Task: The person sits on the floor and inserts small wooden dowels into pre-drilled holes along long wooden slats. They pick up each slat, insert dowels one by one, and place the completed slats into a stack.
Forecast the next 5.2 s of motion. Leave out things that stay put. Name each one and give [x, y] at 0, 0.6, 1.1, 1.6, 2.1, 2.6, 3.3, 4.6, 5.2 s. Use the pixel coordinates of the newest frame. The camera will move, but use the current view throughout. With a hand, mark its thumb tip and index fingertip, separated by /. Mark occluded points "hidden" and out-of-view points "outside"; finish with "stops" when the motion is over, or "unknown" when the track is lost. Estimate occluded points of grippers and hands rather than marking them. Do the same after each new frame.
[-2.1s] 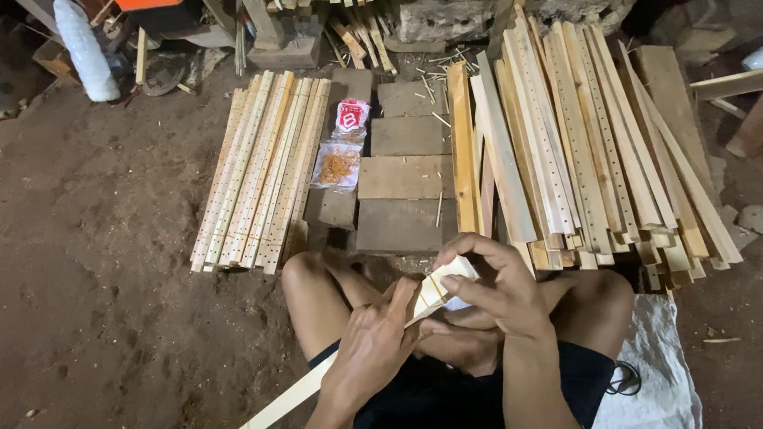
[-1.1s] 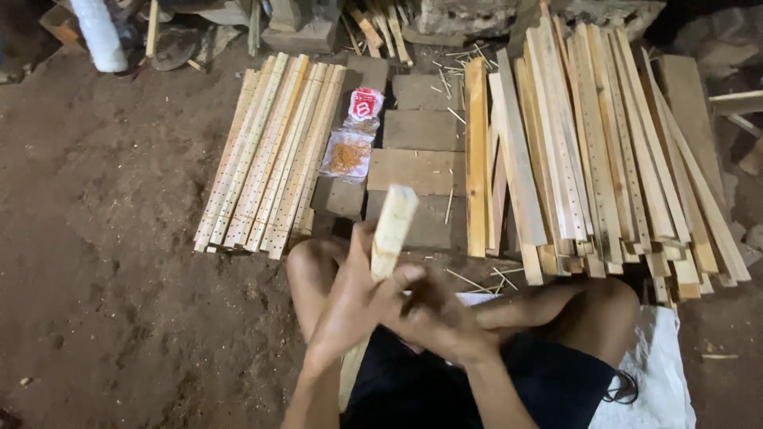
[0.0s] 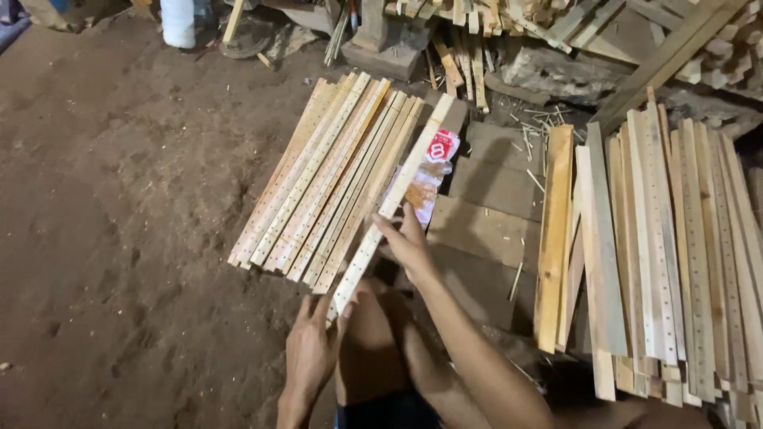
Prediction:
pale bundle of drilled slats: [393, 200] [372, 179] [381, 176] [376, 197] stops
yellowish bundle of drilled slats: [554, 236] [554, 236] [554, 236] [554, 236] [558, 227] [556, 222] [564, 241] [491, 264] [490, 266]
left hand: [349, 309]/[332, 290] [336, 253]/[324, 233] [356, 260]/[328, 229] [467, 307]/[465, 281] [519, 341]/[521, 342] [437, 329]/[433, 317] [560, 307]/[548, 298] [532, 298]/[504, 289] [532, 304]/[510, 291]
right hand: [374, 218]/[387, 200] [348, 193]/[374, 169] [365, 203]/[387, 176] [465, 293]/[478, 256] [548, 328]/[558, 315] [539, 314]/[563, 303] [578, 340]/[576, 321] [584, 321]/[585, 316] [534, 303]/[536, 289]

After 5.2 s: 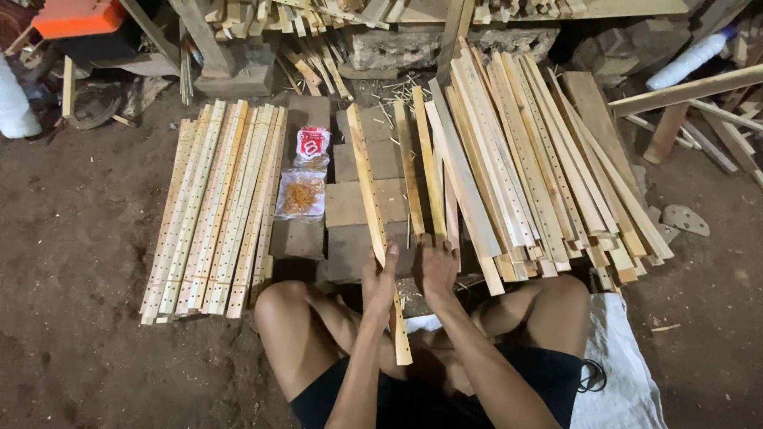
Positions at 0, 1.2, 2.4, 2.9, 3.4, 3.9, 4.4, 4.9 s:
yellowish bundle of drilled slats: [377, 232] [365, 207] [381, 323] [383, 337] [384, 341] [384, 347] stops
left hand: [394, 246]/[385, 244] [381, 256]/[394, 255] [370, 340]/[377, 344] [376, 363]/[377, 356] [374, 363]/[377, 358] [382, 388]/[379, 358] [367, 376]/[383, 375] [368, 376]/[378, 375]
right hand: [422, 249]/[420, 237] [407, 296]/[403, 277] [426, 235]/[448, 181] [439, 261]/[453, 217] [444, 260]/[455, 220] [442, 261]/[449, 217] [451, 271]/[434, 233] [448, 268]/[433, 237]

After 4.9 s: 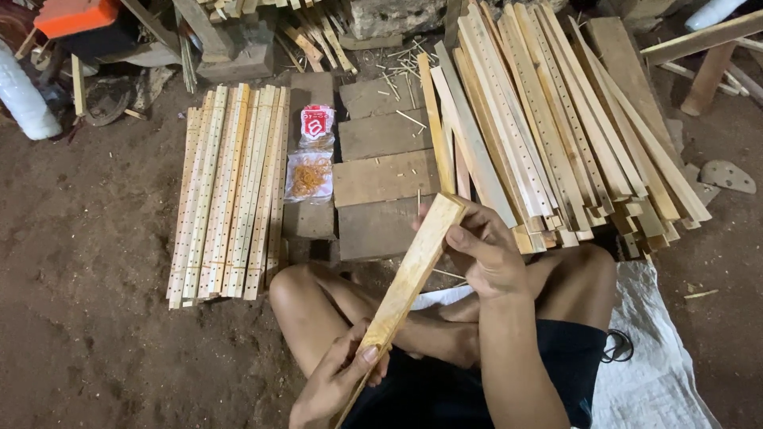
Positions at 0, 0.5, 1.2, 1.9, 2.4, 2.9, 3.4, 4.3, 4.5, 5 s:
yellowish bundle of drilled slats: [386, 322] [368, 319] [349, 325] [337, 329] [331, 318] [310, 293] [303, 280] [374, 367] [401, 409] [395, 384]
thin yellow rubber band: hidden hidden hidden hidden hidden hidden hidden [448, 286] [452, 346] [418, 320]
left hand: [376, 348]/[387, 346] [372, 342]/[357, 323] [352, 339]/[337, 315] [373, 337]/[336, 296] [343, 317]/[339, 311] [322, 294]/[320, 291] [314, 271]/[298, 258] [398, 373]/[380, 357] [436, 412]/[404, 394] [422, 380]/[399, 358]
right hand: [447, 237]/[431, 206] [442, 252]/[457, 203] [399, 247]/[422, 201] [367, 277]/[369, 248] [337, 225]/[331, 217] [297, 194]/[302, 190] [335, 252]/[326, 244] [438, 315]/[438, 265] [456, 352]/[445, 297] [446, 369]/[448, 346]

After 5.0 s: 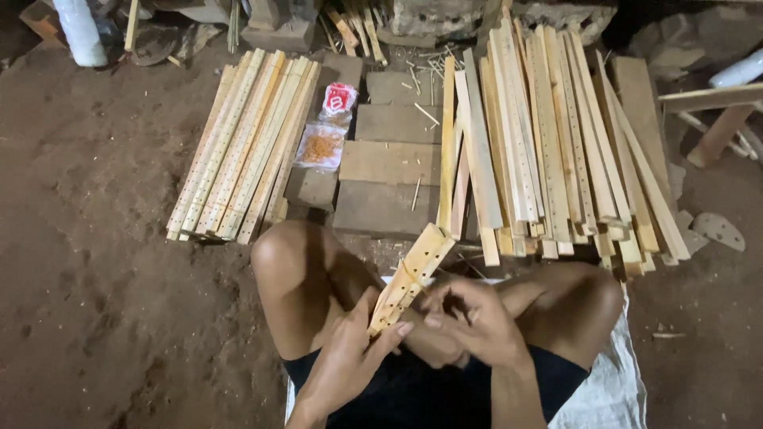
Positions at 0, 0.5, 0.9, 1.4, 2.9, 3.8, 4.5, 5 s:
yellowish bundle of drilled slats: [381, 324] [368, 270] [361, 254] [376, 268] [264, 204] [264, 250] [294, 249] [331, 268]
thin yellow rubber band: [412, 274] [409, 242] [414, 194] [408, 222] hidden hidden hidden hidden
left hand: [406, 323]/[389, 306] [388, 270]/[372, 256] [383, 267]/[361, 257] [396, 283]/[374, 259] [287, 211]/[294, 214] [106, 276]/[135, 259] [209, 326]/[286, 338] [349, 275]/[340, 274]
right hand: [429, 319]/[434, 301] [443, 245]/[445, 211] [408, 206]/[408, 179] [417, 211]/[412, 200] [373, 299]/[368, 248] [436, 242]/[446, 206] [362, 244]/[367, 209] [368, 242]/[354, 204]

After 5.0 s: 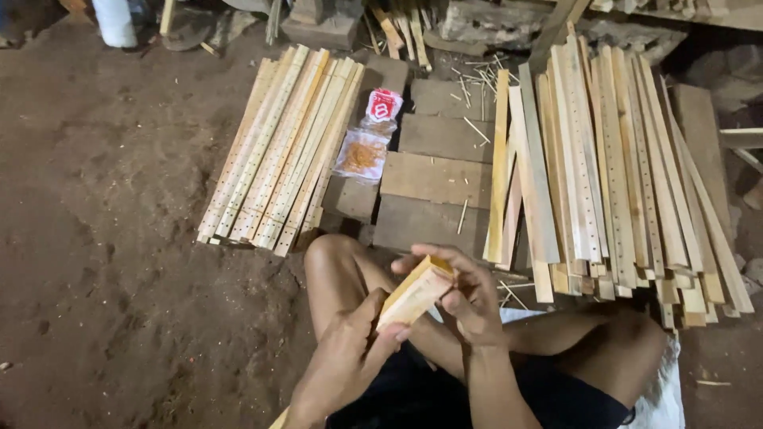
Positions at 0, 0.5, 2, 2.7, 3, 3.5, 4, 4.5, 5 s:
yellowish bundle of drilled slats: [389, 322] [378, 306] [359, 259] [432, 290] [454, 297] [470, 309] [452, 298] [474, 314] [428, 339]
thin yellow rubber band: hidden hidden hidden hidden hidden [508, 290] [463, 288] [507, 302] [495, 311]
left hand: [405, 329]/[393, 323] [398, 311]/[383, 287] [366, 254]/[340, 229] [448, 300]/[435, 286] [470, 315]/[439, 289] [487, 330]/[454, 291] [467, 306]/[459, 261] [494, 324]/[476, 275] [479, 333]/[474, 288]
right hand: [438, 304]/[419, 253] [404, 279]/[397, 253] [366, 206]/[367, 202] [474, 297]/[464, 294] [514, 293]/[514, 264] [511, 312]/[515, 259] [499, 345]/[503, 334] [542, 314]/[552, 280] [525, 307]/[523, 273]

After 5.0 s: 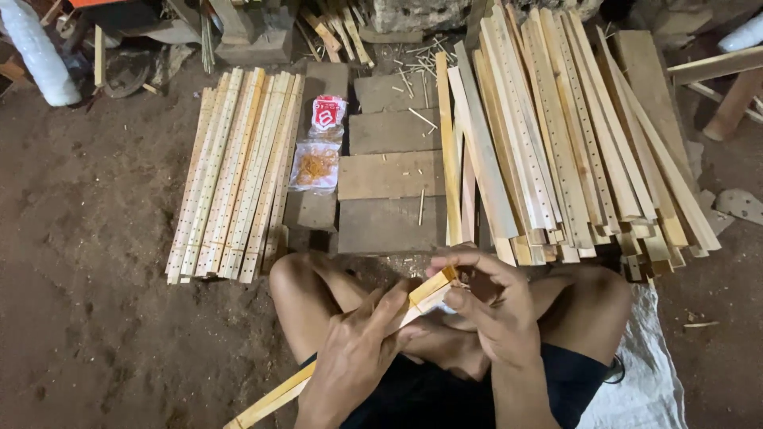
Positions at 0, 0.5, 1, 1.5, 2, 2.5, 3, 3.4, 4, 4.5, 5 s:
yellowish bundle of drilled slats: [358, 343] [402, 302] [416, 303] [399, 322] [403, 326] [396, 325] [367, 302] [334, 228] [192, 136] [217, 145] [222, 153]
thin yellow rubber band: [417, 304] [414, 277] hidden hidden hidden hidden hidden hidden hidden hidden hidden
left hand: [415, 326]/[402, 284] [415, 319]/[389, 280] [405, 301]/[404, 301] [386, 290]/[410, 296] [396, 294]/[417, 321] [391, 292]/[413, 326] [373, 318]/[389, 320] [345, 375]/[336, 358] [225, 235]/[218, 228] [230, 196]/[225, 193] [263, 188]/[254, 175]
right hand: [444, 295]/[441, 261] [426, 287]/[434, 250] [455, 248]/[450, 233] [442, 274]/[415, 253] [458, 282]/[432, 252] [436, 298]/[404, 271] [412, 261]/[392, 251] [377, 168]/[360, 167] [213, 198]/[202, 167] [226, 198]/[220, 182] [351, 254]/[347, 248]

